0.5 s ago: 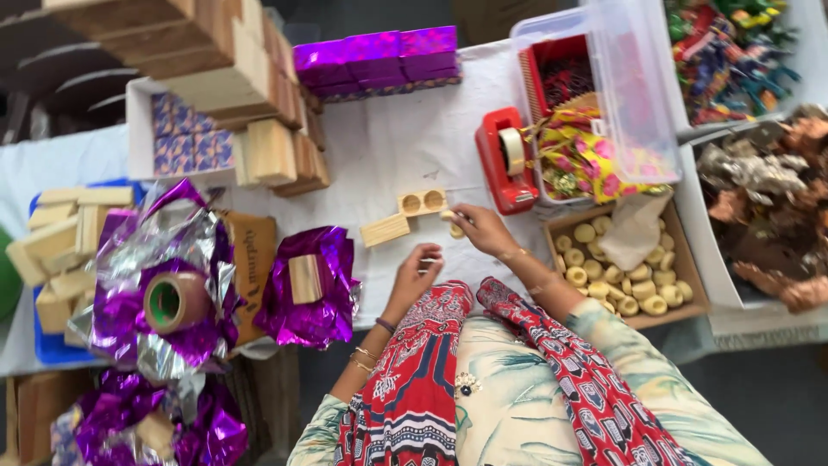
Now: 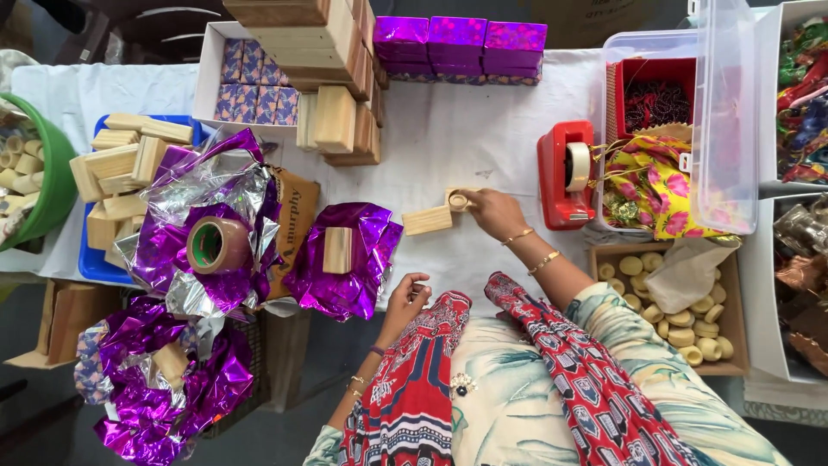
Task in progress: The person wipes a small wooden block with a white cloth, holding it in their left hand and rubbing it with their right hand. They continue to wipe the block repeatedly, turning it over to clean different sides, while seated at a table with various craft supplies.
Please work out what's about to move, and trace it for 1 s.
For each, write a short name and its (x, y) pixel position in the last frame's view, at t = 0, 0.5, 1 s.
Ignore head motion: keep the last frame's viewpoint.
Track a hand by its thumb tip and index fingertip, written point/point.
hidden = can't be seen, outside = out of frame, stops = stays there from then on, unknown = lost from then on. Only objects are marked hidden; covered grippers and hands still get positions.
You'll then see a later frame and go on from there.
small round wooden cup: (495, 219) (487, 199) (487, 210)
left hand: (430, 288)/(428, 277) (469, 244)/(466, 204) (442, 258)/(437, 256)
right hand: (470, 209)/(462, 194) (484, 198)/(495, 193) (488, 210)/(495, 194)

